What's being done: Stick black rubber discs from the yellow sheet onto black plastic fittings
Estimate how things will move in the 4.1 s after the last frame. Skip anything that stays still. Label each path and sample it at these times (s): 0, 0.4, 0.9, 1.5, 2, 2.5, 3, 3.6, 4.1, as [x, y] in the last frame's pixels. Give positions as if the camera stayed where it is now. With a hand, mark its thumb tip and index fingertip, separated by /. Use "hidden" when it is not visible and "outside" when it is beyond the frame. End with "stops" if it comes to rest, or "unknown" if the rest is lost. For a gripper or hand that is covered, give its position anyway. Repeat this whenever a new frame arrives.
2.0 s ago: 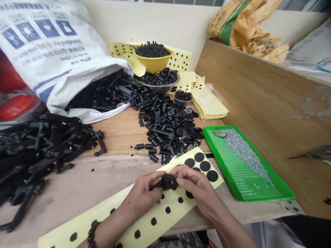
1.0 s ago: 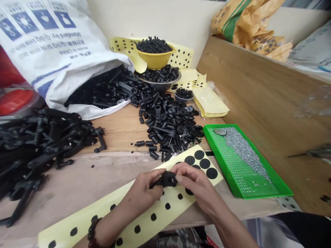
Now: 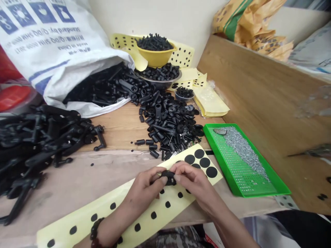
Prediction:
black plastic crank fitting: [162, 178] [160, 180] [160, 180] [157, 177] [159, 178] [128, 213] hidden hidden hidden
black rubber disc: [170, 178] [168, 180] [167, 180] [165, 176] [162, 178] [135, 201] hidden hidden hidden
left hand: [169, 177]/[172, 177] [167, 180]/[168, 179] [165, 180]/[168, 180] [162, 175]/[163, 174] [164, 179]/[165, 172] [132, 203]/[134, 193] [135, 219]/[140, 194] [185, 202]/[186, 186] [188, 200]/[187, 184]
right hand: [175, 176]/[179, 182] [175, 179]/[177, 185] [175, 176]/[172, 184] [176, 171]/[168, 175] [168, 172]/[161, 170] [153, 214]/[147, 186] [194, 186]/[186, 182] [195, 186]/[189, 184] [195, 184]/[191, 187]

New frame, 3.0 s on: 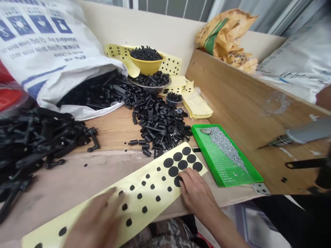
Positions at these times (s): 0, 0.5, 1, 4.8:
left hand: [128, 211]/[133, 189] [176, 196]/[176, 181] [178, 193]/[177, 179] unknown
right hand: [183, 180]/[176, 178] [184, 180]/[179, 179] [184, 178]/[181, 181] outside

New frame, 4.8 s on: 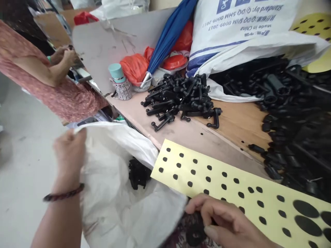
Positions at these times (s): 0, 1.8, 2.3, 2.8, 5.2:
black rubber disc: [196, 234] [147, 225] [147, 231] [146, 239] hidden
plain white woven sack: [127, 185] hidden [116, 163] [124, 175] [142, 123]
right hand: [203, 228]/[212, 233] [155, 224]/[160, 224] [143, 237]/[146, 239] [159, 227]/[163, 231] unknown

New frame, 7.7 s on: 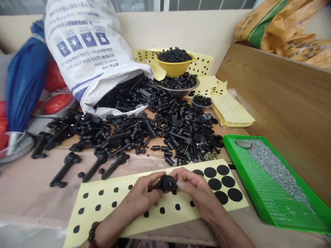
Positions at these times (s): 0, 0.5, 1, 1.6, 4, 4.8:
long yellow sheet of discs: [160, 200] [160, 200] [160, 200] [160, 200] [160, 200] [144, 198]
left hand: [163, 195]/[169, 175] [162, 197]/[172, 182] [163, 195]/[172, 182] [166, 188]/[171, 179] [141, 229]/[147, 212] [186, 198]/[192, 188]
right hand: [177, 183]/[181, 188] [176, 184]/[180, 189] [175, 184]/[180, 189] [175, 185]/[179, 190] [201, 185]/[196, 184] [201, 183]/[197, 189]

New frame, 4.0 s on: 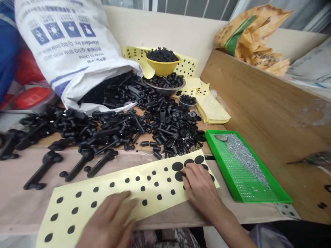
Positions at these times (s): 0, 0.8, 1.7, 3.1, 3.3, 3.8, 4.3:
black rubber disc: [179, 176] [178, 177] [178, 190] [166, 179] stops
black plastic crank fitting: [102, 163] [102, 163] [107, 154] [156, 179] stops
left hand: [129, 221]/[135, 204] [173, 189]/[178, 180] [110, 160]/[112, 150] [157, 189]/[167, 173] [157, 189]/[168, 177] [157, 187]/[168, 184] [161, 183]/[168, 182]
right hand: [186, 176]/[181, 175] [186, 174]/[182, 180] [185, 188]/[186, 193] [172, 178]/[177, 182] stops

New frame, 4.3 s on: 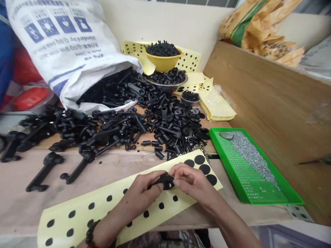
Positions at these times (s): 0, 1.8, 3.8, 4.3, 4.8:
black plastic crank fitting: hidden hidden hidden [140, 124] [143, 132]
heap of black crank fittings: [83, 129] [83, 129] [77, 131] [67, 132] [77, 135]
right hand: [174, 182]/[179, 185] [183, 167]/[178, 168] unknown

